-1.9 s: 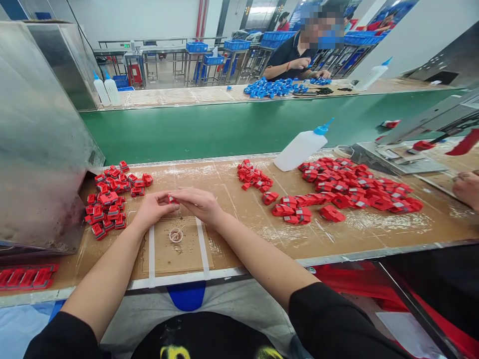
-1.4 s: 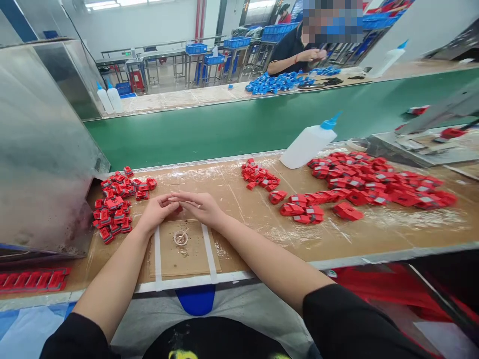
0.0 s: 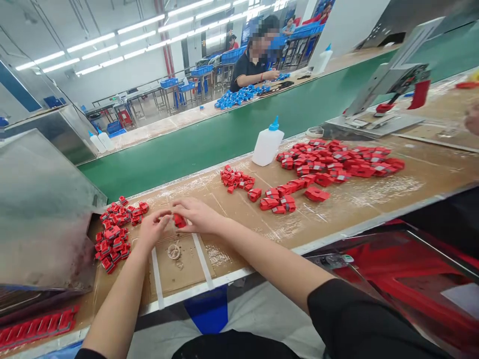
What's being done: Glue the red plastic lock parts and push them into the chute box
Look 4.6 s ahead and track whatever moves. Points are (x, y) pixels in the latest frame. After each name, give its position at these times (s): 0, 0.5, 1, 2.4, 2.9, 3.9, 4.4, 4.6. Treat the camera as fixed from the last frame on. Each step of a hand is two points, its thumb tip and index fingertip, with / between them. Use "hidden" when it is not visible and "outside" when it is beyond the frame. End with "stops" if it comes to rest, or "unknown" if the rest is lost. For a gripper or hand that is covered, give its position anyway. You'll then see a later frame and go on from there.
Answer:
red plastic lock housing: (144, 207) (147, 209) (151, 211) (168, 224) (163, 219) (156, 220) (164, 218) (165, 218)
small red lock insert: hidden hidden hidden hidden hidden (178, 194) (165, 216) (167, 216)
left hand: (169, 216)/(168, 212) (161, 207)/(156, 209) (149, 204)/(151, 206) (177, 227)/(171, 223) (175, 224)/(167, 219) (167, 219)/(163, 214) (176, 225)/(172, 215) (176, 224)/(171, 212)
right hand: (181, 230)/(175, 214) (189, 217)/(195, 213) (178, 243)/(186, 245) (178, 210)/(190, 214) (178, 244)/(192, 240) (175, 198)/(175, 195) (167, 219)/(165, 214) (168, 220)/(165, 215)

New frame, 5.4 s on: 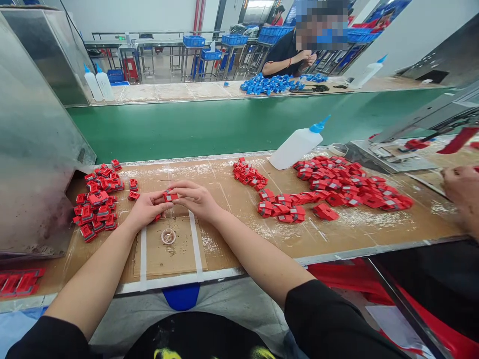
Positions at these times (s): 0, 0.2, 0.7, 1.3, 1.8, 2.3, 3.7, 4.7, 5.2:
red plastic lock housing: (168, 197) (169, 199) (168, 197) (172, 198) (224, 197) hidden hidden hidden hidden
red plastic lock housing: hidden hidden hidden hidden (156, 192) (160, 195) (168, 205) (166, 199) (164, 195)
left hand: (175, 205)/(177, 195) (176, 207)/(177, 199) (177, 205)/(173, 198) (175, 205)/(174, 205) (157, 188)/(158, 178) (170, 200)/(169, 185) (177, 213)/(177, 197) (176, 208)/(173, 192) (177, 202)/(172, 191)
right hand: (175, 200)/(168, 196) (175, 202)/(165, 199) (168, 219)/(164, 182) (169, 208)/(164, 192) (219, 203)/(221, 193) (176, 233)/(195, 226) (180, 194)/(188, 202) (170, 231)/(188, 231) (235, 166)/(242, 165)

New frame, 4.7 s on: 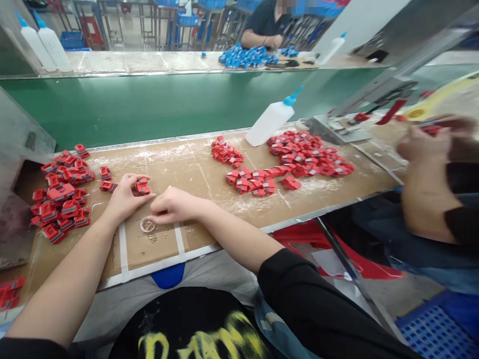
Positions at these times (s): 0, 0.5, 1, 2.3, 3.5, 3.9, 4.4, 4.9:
red plastic lock housing: (108, 185) (108, 185) (108, 185) (108, 185) hidden (134, 181) (147, 192) (147, 192)
small red lock insert: hidden (214, 144) (165, 158) (140, 182) hidden hidden hidden hidden
left hand: (154, 195)/(149, 179) (153, 189)/(148, 177) (154, 192)/(149, 178) (150, 190)/(150, 178) (126, 186)/(124, 183) (147, 187)/(142, 172) (157, 201)/(155, 185) (157, 201)/(154, 187)
right hand: (147, 220)/(167, 218) (212, 146)/(218, 144) (172, 152)/(168, 152) (147, 198)/(135, 177) (189, 179)/(193, 170) (149, 221)/(167, 220) (161, 181)/(177, 187) (160, 183)/(175, 188)

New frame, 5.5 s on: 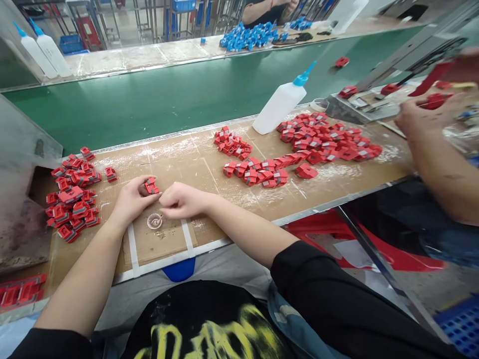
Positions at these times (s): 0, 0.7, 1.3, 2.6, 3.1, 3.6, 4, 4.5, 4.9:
red plastic lock housing: (150, 186) (146, 186) (144, 187) (150, 192) (152, 186) (154, 183) (152, 187) (194, 180) (220, 176)
red plastic lock housing: (111, 174) (111, 174) (111, 174) (111, 174) (111, 174) (111, 174) (111, 174) (127, 177) (141, 180)
small red lock insert: hidden (215, 130) (143, 180) hidden hidden hidden hidden hidden hidden
left hand: (160, 195)/(155, 180) (157, 193)/(152, 177) (156, 192)/(154, 180) (157, 193)/(153, 197) (145, 174)/(153, 172) (163, 190)/(157, 175) (155, 184)/(154, 175) (124, 182)/(122, 166) (151, 187)/(143, 174)
right hand: (158, 211)/(178, 207) (218, 133)/(213, 132) (147, 177)/(143, 172) (153, 196)/(141, 188) (154, 195)/(138, 168) (152, 199)/(142, 172) (153, 195)/(143, 179) (165, 199)/(180, 193) (156, 219)/(173, 214)

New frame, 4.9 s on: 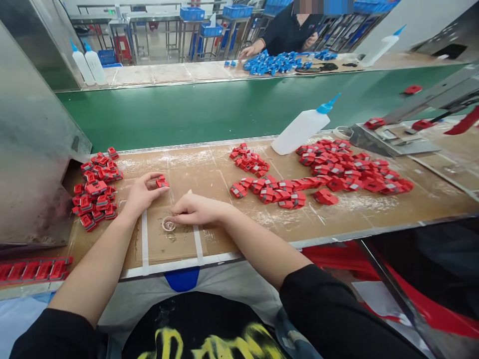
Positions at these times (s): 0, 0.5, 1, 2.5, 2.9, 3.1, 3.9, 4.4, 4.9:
red plastic lock housing: (161, 182) (170, 190) (171, 190) (163, 180) (163, 181) (163, 180) (164, 182) stops
left hand: (171, 189)/(164, 176) (179, 199)/(175, 183) (178, 199)/(174, 183) (170, 188)/(166, 173) (170, 187)/(165, 173) (170, 187)/(166, 173) (169, 189)/(167, 175) (171, 189)/(169, 177) (172, 190)/(172, 177)
right hand: (173, 220)/(190, 217) (179, 180)/(194, 189) (178, 181)/(193, 189) (227, 153)/(230, 153) (231, 157)/(232, 156) (231, 158)/(231, 157) (230, 158)/(226, 157) (229, 159)/(231, 157) (185, 176)/(180, 173)

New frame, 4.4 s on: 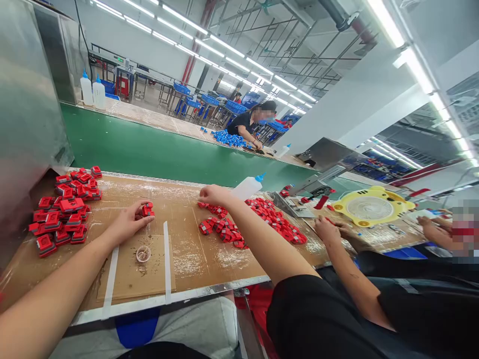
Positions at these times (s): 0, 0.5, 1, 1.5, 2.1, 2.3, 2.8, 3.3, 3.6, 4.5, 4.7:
red plastic lock housing: (147, 209) (148, 210) (148, 216) (153, 210) (155, 209) (156, 210) (157, 210) (148, 203) (143, 199) hidden hidden
small red lock insert: hidden (165, 204) (149, 212) (154, 206) (157, 206) (159, 206) hidden hidden hidden hidden hidden
bunch of assembled red locks: (236, 231) (236, 231) (236, 231) (236, 231) (236, 231) (236, 231) (236, 231) (236, 231) (236, 231) (244, 225) (235, 225)
left hand: (154, 217)/(152, 205) (155, 218)/(154, 206) (154, 222)/(158, 212) (156, 221)/(157, 202) (158, 218)/(156, 206) (158, 218)/(157, 207) (157, 208)/(158, 209) (156, 212)/(151, 205) (150, 201)/(143, 194) (249, 205)/(246, 195) (241, 208)/(238, 197)
right hand: (202, 200)/(203, 198) (167, 207)/(163, 203) (153, 216)/(148, 214) (157, 208)/(152, 196) (155, 217)/(149, 205) (158, 216)/(150, 208) (154, 222)/(153, 201) (154, 219)/(147, 207) (180, 219)/(180, 206) (270, 230)/(274, 219) (266, 226)/(262, 217)

